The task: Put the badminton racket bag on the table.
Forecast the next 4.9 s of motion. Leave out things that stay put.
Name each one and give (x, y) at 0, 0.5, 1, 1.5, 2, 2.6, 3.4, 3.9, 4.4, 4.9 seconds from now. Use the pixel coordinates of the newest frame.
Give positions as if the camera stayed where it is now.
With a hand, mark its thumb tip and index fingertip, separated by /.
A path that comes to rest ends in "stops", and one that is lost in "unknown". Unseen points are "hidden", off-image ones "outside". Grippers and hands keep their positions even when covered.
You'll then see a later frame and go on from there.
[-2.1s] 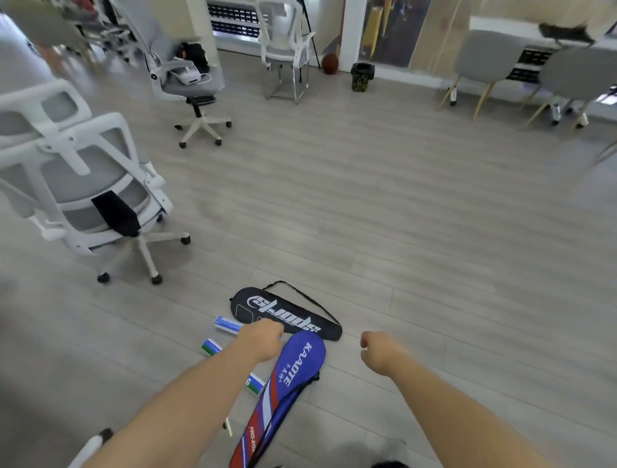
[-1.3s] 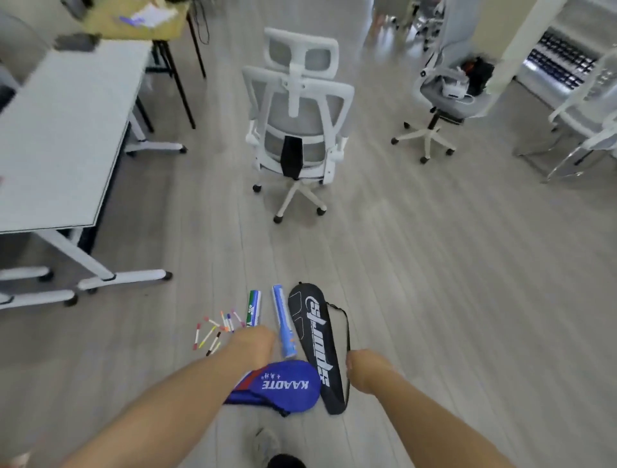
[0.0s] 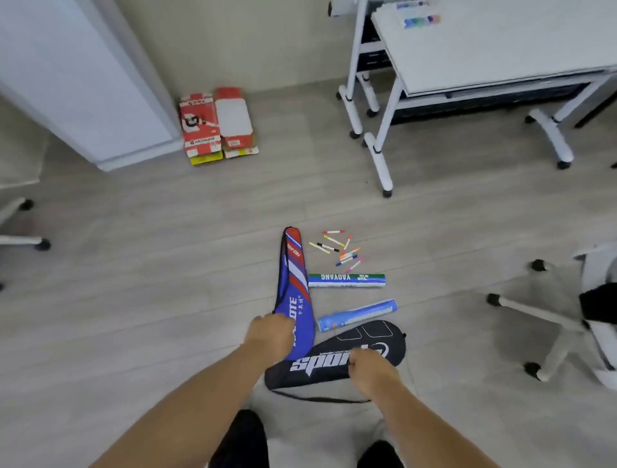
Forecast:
blue KAAOTE racket bag: (294, 291) (294, 291) (294, 291) (290, 302) (286, 349) (335, 349) (345, 354) (352, 361) (374, 366) (456, 332)
black sports racket bag: (337, 357) (337, 357) (337, 357) (337, 357) (337, 357) (337, 357) (329, 382) (344, 393) (392, 395) (596, 387)
left hand: (287, 332)/(288, 330) (310, 356)/(308, 356) (293, 353)/(291, 345) (272, 352)/(274, 351) (297, 393)/(292, 393) (329, 364)/(325, 352) (320, 353)/(315, 347) (332, 370)/(328, 362) (357, 350)/(361, 340) (433, 334)/(465, 310)
right hand: (355, 363)/(353, 365) (350, 367)/(347, 367) (318, 351)/(319, 350) (308, 346)/(309, 344) (337, 365)/(331, 360) (383, 361)/(376, 339) (342, 373)/(345, 380) (352, 371)/(354, 374) (387, 361)/(390, 356) (515, 335)/(500, 315)

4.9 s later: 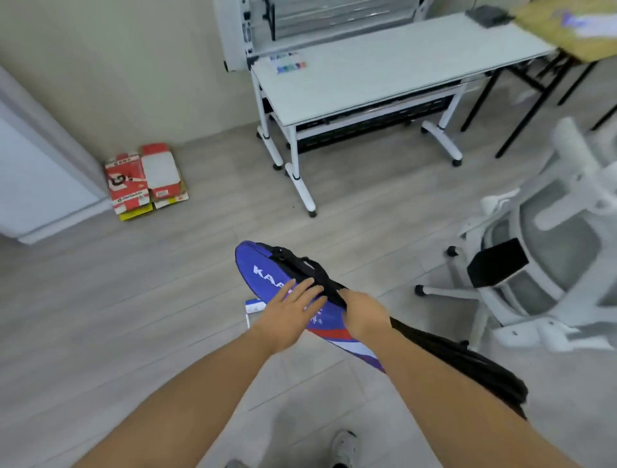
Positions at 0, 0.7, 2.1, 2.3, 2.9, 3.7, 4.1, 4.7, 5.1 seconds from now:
blue KAAOTE racket bag: (323, 320) (355, 184) (409, 22) (410, 14) (423, 3) (418, 11) (415, 11) (407, 9) (409, 8)
black sports racket bag: (405, 335) (357, 173) (395, 41) (397, 39) (407, 39) (403, 51) stops
left hand: (293, 325)/(315, 298) (319, 168)/(323, 166) (382, 16)/(380, 16) (382, 15)/(381, 16) (398, 13)/(397, 15) (410, 42)/(399, 37) (382, 40)/(372, 33) (373, 48)/(363, 48) (364, 51)/(354, 51)
right hand: (348, 308)/(340, 295) (399, 174)/(393, 162) (437, 15)/(428, 16) (434, 11)/(427, 13) (439, 6)/(431, 10) (432, 39)/(423, 35) (434, 28)/(422, 31) (417, 30)/(404, 24) (417, 45)/(412, 43)

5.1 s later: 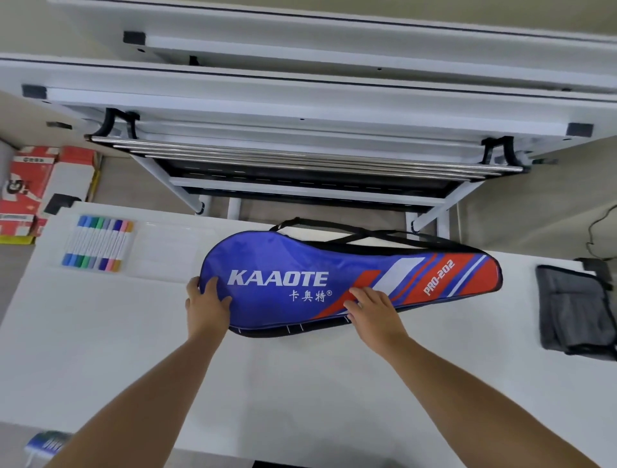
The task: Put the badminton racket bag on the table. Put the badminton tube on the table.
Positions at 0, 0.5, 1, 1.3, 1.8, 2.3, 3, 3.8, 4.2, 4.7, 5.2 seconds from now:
blue KAAOTE racket bag: (342, 282) (345, 289) (353, 289) (363, 287) (391, 285) (398, 284) (404, 286) stops
black sports racket bag: (318, 326) (334, 331) (361, 252) (368, 250) (405, 252) stops
Yaoyang white, blue and green tube: (48, 444) (48, 444) (48, 444) (48, 444) (48, 444) (48, 444) (48, 444) (48, 444) (48, 444) (48, 444) (75, 458)
left hand: (226, 298)/(216, 281) (227, 306)/(204, 292) (209, 306)/(218, 320) (232, 303)/(233, 288) (262, 274)/(263, 273) (267, 296)/(259, 283) outside outside outside outside outside
right hand: (355, 323)/(352, 309) (392, 332)/(383, 316) (407, 338)/(394, 316) (415, 334)/(401, 313) (432, 327)/(423, 311) (393, 328)/(383, 312) outside outside outside outside outside/(86, 455)

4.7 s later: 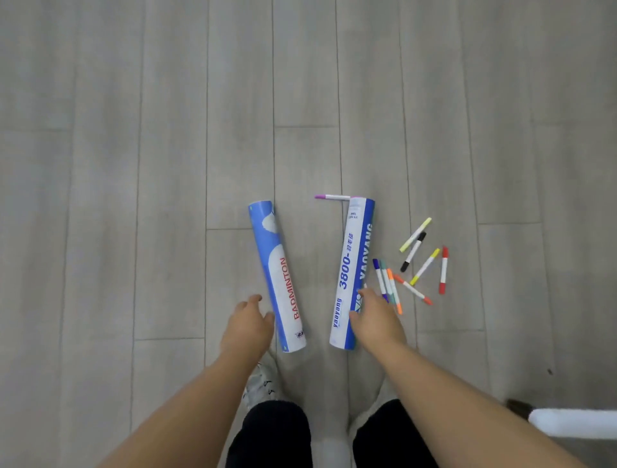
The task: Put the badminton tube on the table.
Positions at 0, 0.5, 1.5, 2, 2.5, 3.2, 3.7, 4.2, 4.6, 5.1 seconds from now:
left hand: (270, 310)/(258, 296) (298, 290)/(281, 291) unknown
right hand: (353, 311)/(357, 298) (332, 290)/(354, 284) unknown

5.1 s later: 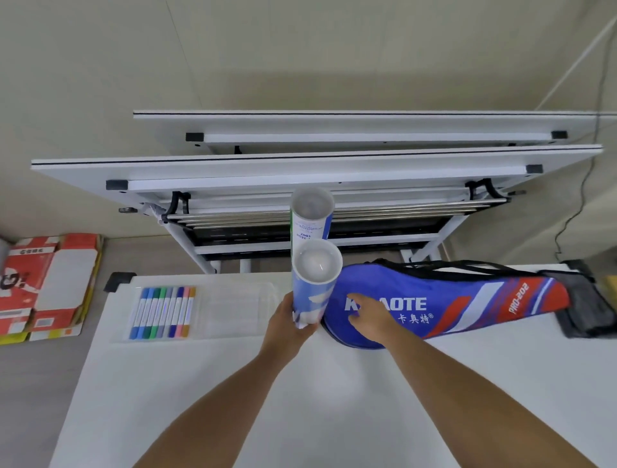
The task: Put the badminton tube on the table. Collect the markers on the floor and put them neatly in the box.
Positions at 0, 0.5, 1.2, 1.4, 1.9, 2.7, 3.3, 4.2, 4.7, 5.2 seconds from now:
left hand: (322, 320)/(309, 296) (289, 364)/(274, 332) outside outside outside outside outside outside outside outside
right hand: (351, 314)/(351, 293) (336, 353)/(337, 340) outside outside outside outside outside outside outside outside

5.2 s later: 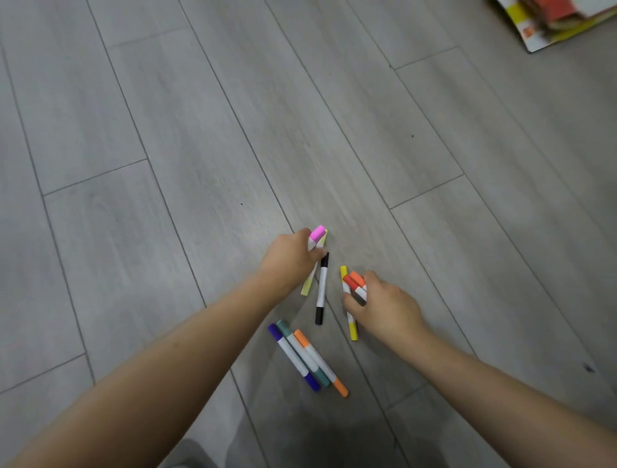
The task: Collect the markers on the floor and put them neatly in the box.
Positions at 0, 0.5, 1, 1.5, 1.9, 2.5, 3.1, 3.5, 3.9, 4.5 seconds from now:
pink marker: (314, 237) (322, 248) (275, 253) (254, 316) (289, 309) (286, 311) (314, 320) (291, 261) (322, 269) hidden
light purple marker: (316, 233) (322, 244) (273, 250) (252, 312) (287, 305) (281, 308) (308, 316) (293, 254) (347, 243) hidden
pale yellow marker: (311, 273) (326, 239) (282, 249) (261, 318) (296, 311) (294, 301) (296, 281) (297, 268) (340, 287) hidden
dark blue marker: (294, 357) (294, 357) (294, 357) (294, 357) (294, 357) hidden hidden hidden (278, 397) hidden
teal marker: (303, 353) (303, 353) (303, 353) (303, 353) (303, 353) (303, 353) (306, 361) (311, 372) (324, 402) hidden
light orange marker: (321, 363) (321, 363) (321, 363) (321, 363) (321, 363) (338, 307) (359, 322) (367, 290) (497, 320) hidden
black marker: (322, 288) (322, 288) (312, 292) (318, 304) (316, 328) (345, 310) (366, 320) (374, 290) (531, 332) hidden
deep yellow marker: (349, 303) (353, 276) (323, 262) (300, 286) (317, 340) (332, 318) (350, 294) (381, 278) (551, 305) hidden
red marker: (356, 290) (355, 292) (329, 272) (304, 287) (325, 339) (343, 324) (360, 297) (388, 291) outside hidden
red-orange marker: (361, 282) (361, 285) (329, 266) (309, 281) (329, 334) (345, 317) (359, 290) (393, 297) (583, 367) hidden
left hand: (322, 245)/(307, 239) (318, 256)/(307, 252) (277, 272)/(262, 264) (267, 332)/(260, 338) (294, 320)/(282, 322) (282, 320)/(272, 317) (301, 332)/(290, 326) (294, 280)/(282, 276) (363, 357)/(341, 355) unknown
right hand: (346, 291)/(363, 286) (356, 300)/(366, 302) (323, 276)/(333, 284) (308, 297)/(317, 300) (314, 355)/(328, 343) (343, 327)/(355, 323) (350, 302)/(365, 317) (366, 277)/(361, 283) (492, 313)/(474, 308) unknown

